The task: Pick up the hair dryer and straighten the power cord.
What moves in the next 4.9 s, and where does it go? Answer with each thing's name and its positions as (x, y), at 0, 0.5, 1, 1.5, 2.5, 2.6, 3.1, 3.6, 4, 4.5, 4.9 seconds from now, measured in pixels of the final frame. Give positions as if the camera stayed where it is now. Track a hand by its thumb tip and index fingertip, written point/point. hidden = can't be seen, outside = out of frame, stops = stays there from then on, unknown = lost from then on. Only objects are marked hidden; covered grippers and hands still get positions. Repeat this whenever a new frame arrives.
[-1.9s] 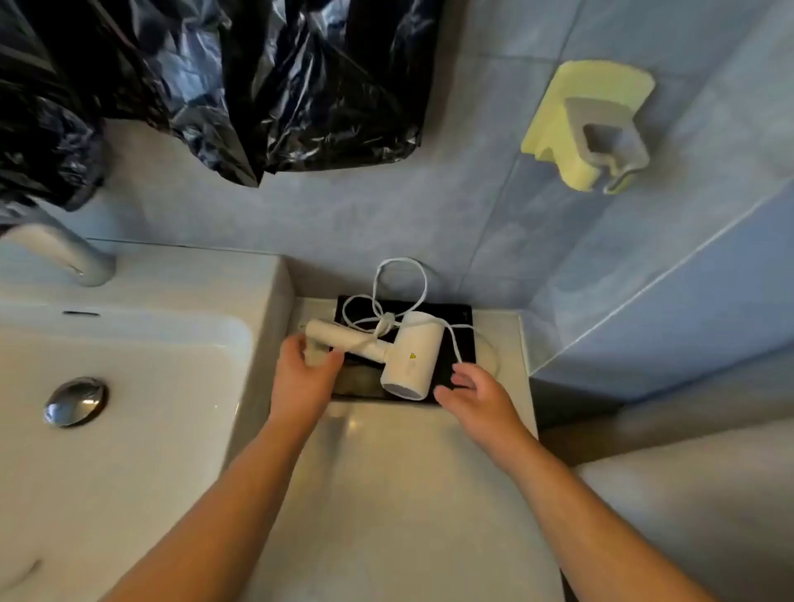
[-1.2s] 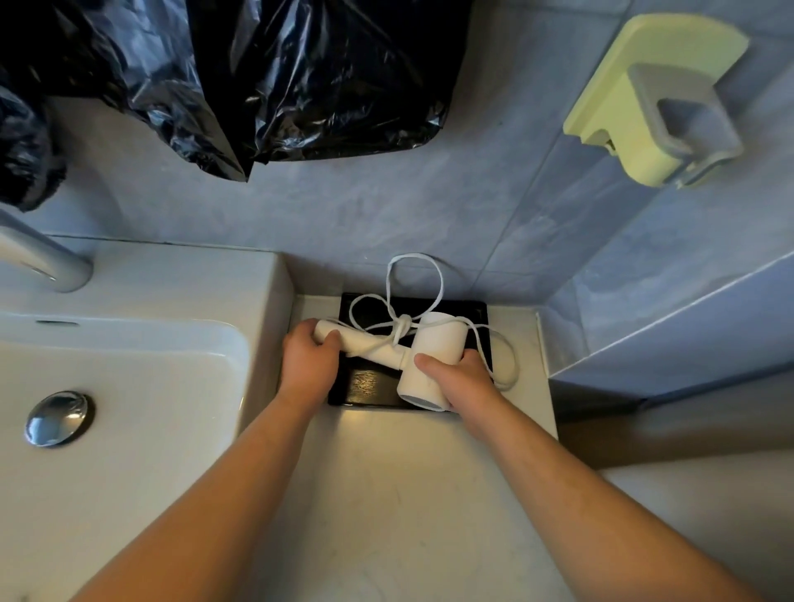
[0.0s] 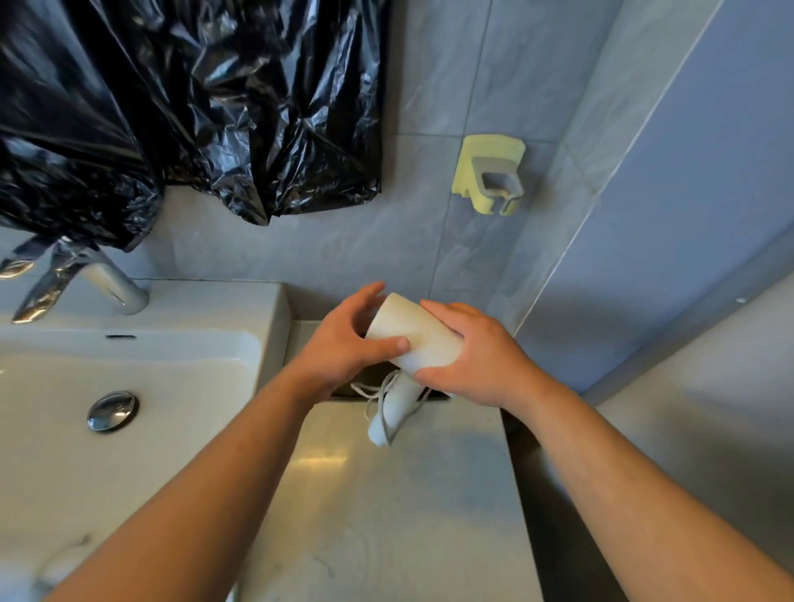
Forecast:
white hair dryer with cord: (409, 360) (392, 293) (311, 356) (98, 276) (156, 389) (169, 390) (144, 324) (46, 231) (14, 250) (139, 224) (172, 223)
left hand: (410, 347)/(385, 285) (341, 270)/(337, 239) (299, 400)/(255, 269) (13, 292)/(86, 264) (83, 57)/(133, 60) (120, 82)/(140, 93) (20, 28)/outside outside outside outside outside
right hand: (413, 372)/(421, 297) (403, 357)/(404, 349) (393, 408)/(382, 373) (410, 215)/(378, 244) (78, 293)/(79, 268) (93, 309)/(104, 286) (142, 280)/(177, 275) (182, 230)/(215, 237) (195, 245)/(215, 253) (177, 253)/(220, 131) (166, 276)/(231, 214)

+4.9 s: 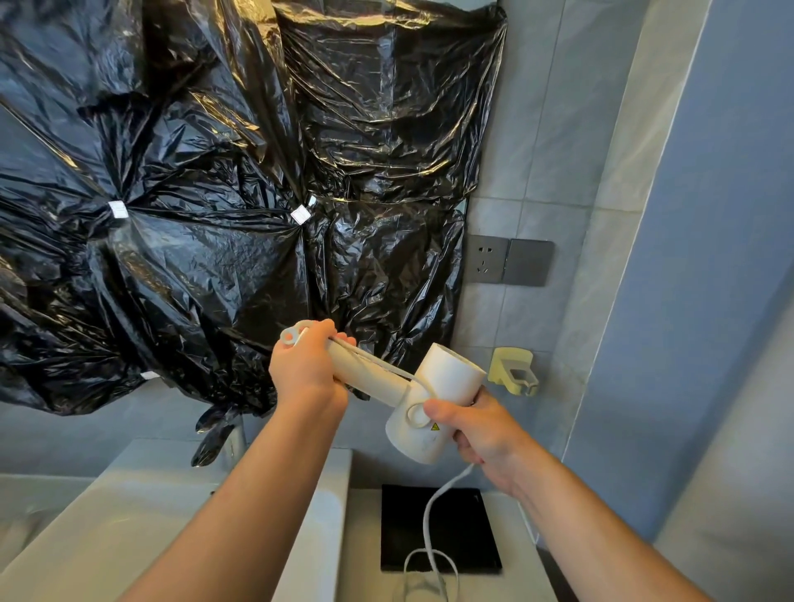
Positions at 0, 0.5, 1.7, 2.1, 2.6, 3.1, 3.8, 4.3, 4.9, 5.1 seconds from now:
white hair dryer with cord: (407, 392) (416, 388) (428, 441) (418, 377) (400, 348) (393, 353) (417, 358) (411, 377) (414, 384) (413, 387)
left hand: (331, 326)/(319, 326) (343, 315)/(279, 304) (388, 452)/(397, 411) (397, 389)/(384, 362) (398, 366)/(376, 388) (387, 364)/(394, 393) (439, 432)/(435, 419) (423, 426)/(448, 439) unknown
right hand: (420, 413)/(432, 389) (432, 403)/(432, 374) (428, 387)/(452, 389) (399, 441)/(417, 452) (421, 389)/(411, 395) (443, 373)/(435, 375) (439, 359)/(412, 367) (431, 384)/(423, 376) (431, 393)/(420, 395) (428, 400)/(413, 395)

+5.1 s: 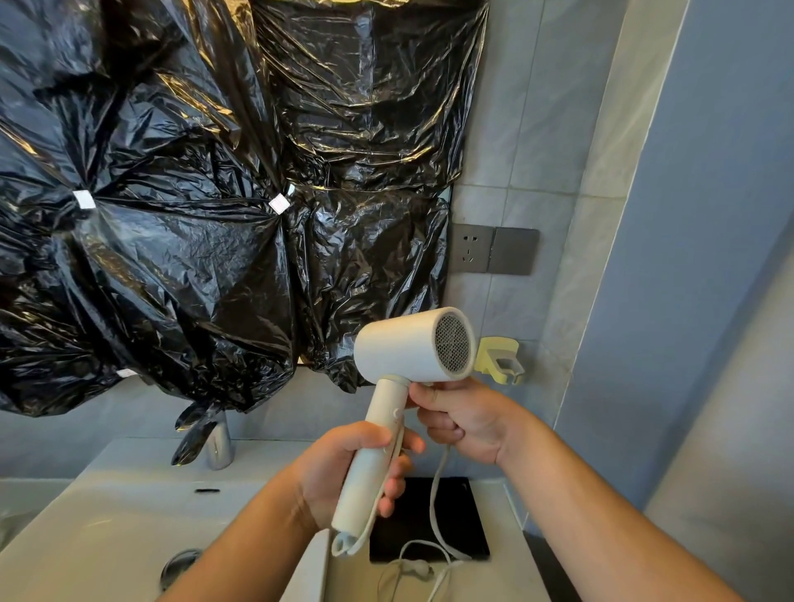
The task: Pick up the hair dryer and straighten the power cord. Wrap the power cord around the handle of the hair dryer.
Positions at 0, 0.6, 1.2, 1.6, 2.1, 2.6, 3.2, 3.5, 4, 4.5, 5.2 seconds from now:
white hair dryer with cord: (395, 380) (398, 403) (393, 357) (371, 355) (393, 374) (402, 366) (380, 340) (376, 353) (378, 393) (396, 426) (408, 535)
left hand: (400, 451)/(425, 455) (414, 411)/(416, 322) (396, 340)/(382, 330) (382, 342)/(341, 315) (401, 367)/(381, 306) (411, 365)/(391, 332) (392, 327)/(335, 304) (389, 342)/(346, 322) (388, 377)/(356, 337) (407, 447)/(369, 387) (413, 562)/(392, 474)
right hand: (410, 392)/(396, 388) (401, 408)/(394, 390) (413, 372)/(409, 377) (398, 397)/(398, 415) (412, 358)/(409, 379) (423, 353)/(414, 355) (384, 381)/(375, 405) (397, 378)/(416, 400) (395, 382)/(418, 401) (405, 411)/(432, 425) (414, 526)/(440, 542)

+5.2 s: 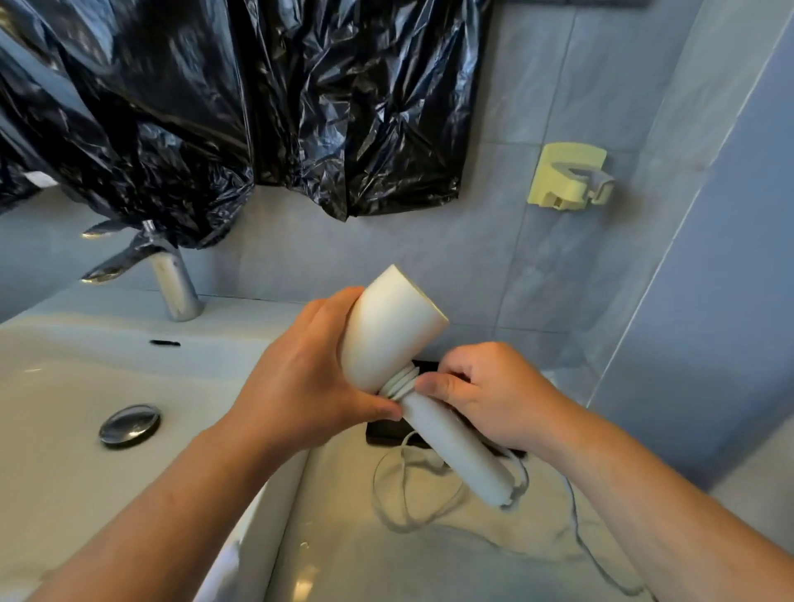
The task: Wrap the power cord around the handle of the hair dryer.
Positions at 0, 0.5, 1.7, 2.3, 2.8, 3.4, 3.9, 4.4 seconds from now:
white hair dryer with cord: (399, 382) (398, 489) (436, 425) (398, 398) (409, 414) (426, 443) (422, 463) (433, 443)
left hand: (405, 420)/(378, 291) (398, 531)/(371, 389) (457, 450)/(350, 370) (422, 428)/(325, 347) (422, 432)/(366, 363) (449, 499)/(387, 348) (428, 512)/(402, 371) (434, 510)/(404, 359)
right hand: (410, 370)/(452, 400) (441, 484)/(443, 511) (489, 440)/(455, 449) (425, 422)/(405, 426) (445, 441)/(448, 443) (451, 444)/(484, 470) (467, 448)/(470, 467) (475, 465)/(463, 433)

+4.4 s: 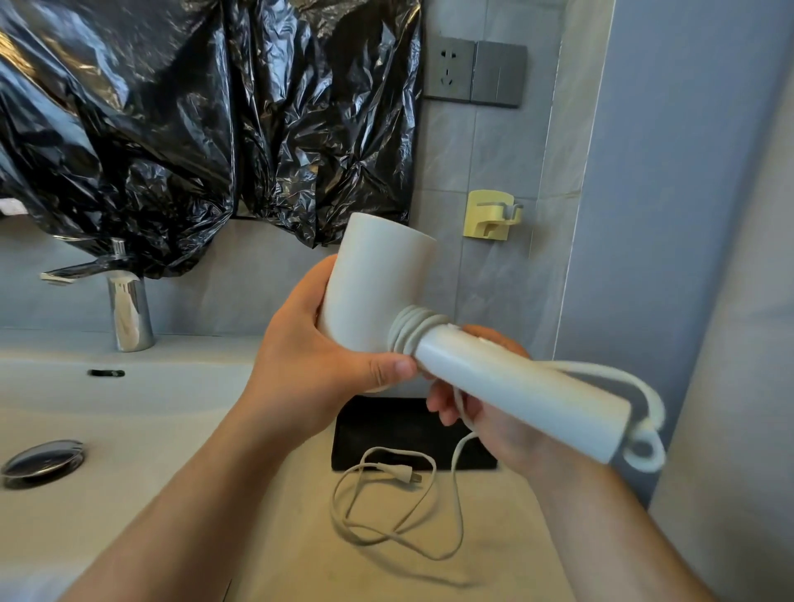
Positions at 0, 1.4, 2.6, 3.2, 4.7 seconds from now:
white hair dryer with cord: (412, 333) (402, 353) (373, 362) (390, 324) (380, 331)
left hand: (420, 374)/(383, 267) (435, 402)/(353, 274) (376, 387)/(350, 255) (376, 315)/(361, 295) (405, 349)/(307, 244)
right hand: (450, 343)/(436, 337) (431, 344)/(455, 368) (435, 358)/(451, 372) (420, 343)/(431, 360) (429, 366)/(427, 366)

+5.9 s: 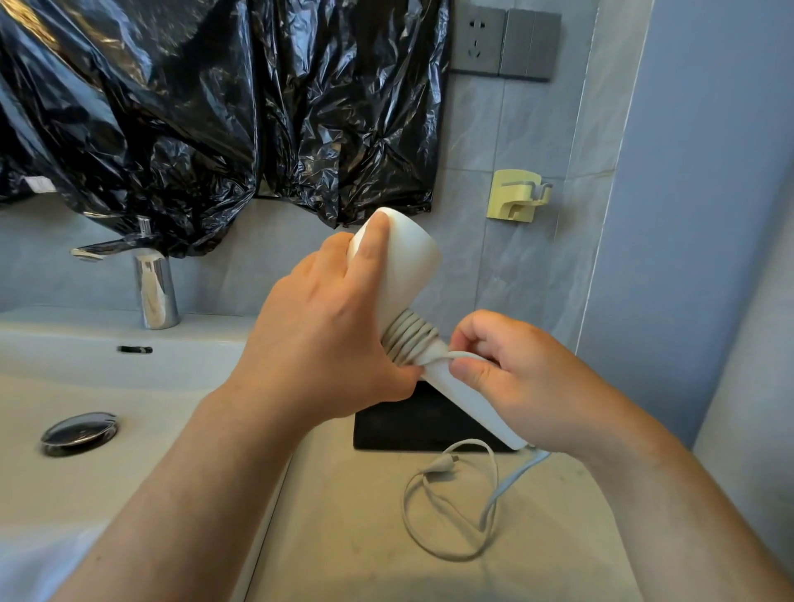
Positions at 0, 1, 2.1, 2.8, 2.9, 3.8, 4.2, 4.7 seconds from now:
white hair dryer with cord: (409, 338) (419, 342) (392, 366) (377, 300) (381, 301) (401, 358) (413, 353) (429, 328)
left hand: (430, 373)/(382, 218) (441, 387)/(391, 206) (415, 314)/(373, 220) (365, 243)/(293, 222) (371, 248)/(289, 218) (423, 312)/(378, 241) (429, 301)/(374, 240) (454, 390)/(384, 179)
right hand: (445, 355)/(456, 364) (462, 336)/(461, 351) (443, 355)/(434, 373) (394, 367)/(375, 349) (386, 384)/(362, 345) (432, 367)/(447, 351) (457, 324)/(417, 386) (481, 317)/(433, 373)

